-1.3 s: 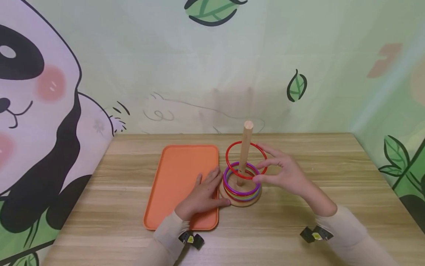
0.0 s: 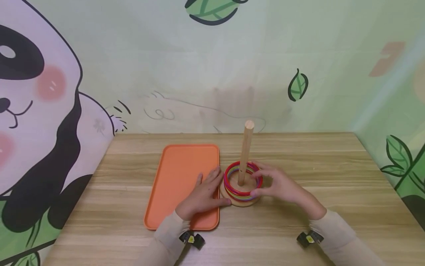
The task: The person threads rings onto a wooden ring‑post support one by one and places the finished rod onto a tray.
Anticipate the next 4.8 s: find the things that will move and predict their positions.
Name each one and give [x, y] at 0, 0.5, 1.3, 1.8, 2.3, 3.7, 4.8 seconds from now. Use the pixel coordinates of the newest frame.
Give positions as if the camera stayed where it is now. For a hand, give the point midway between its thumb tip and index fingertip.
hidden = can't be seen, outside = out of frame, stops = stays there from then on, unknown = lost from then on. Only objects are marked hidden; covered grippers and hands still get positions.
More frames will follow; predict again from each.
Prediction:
red plastic ring: [243, 178] [243, 178] [243, 178] [243, 178] [243, 178] [246, 175] [248, 170]
wooden ring post with stacked colored rings: [243, 172] [243, 172] [243, 172] [243, 172] [242, 173] [245, 170] [247, 164]
orange plastic tray: [186, 185] [186, 185] [186, 185] [186, 185] [186, 185] [186, 185] [205, 185]
right hand: [245, 183] [246, 168] [238, 145] [234, 149] [233, 149] [237, 150] [239, 143]

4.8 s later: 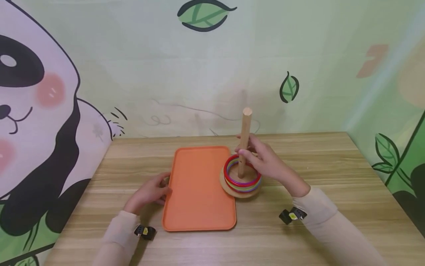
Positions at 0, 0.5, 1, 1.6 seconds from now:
orange plastic tray: [201, 186] [217, 187] [225, 187] [238, 188]
left hand: [173, 178] [187, 177] [194, 178] [205, 178]

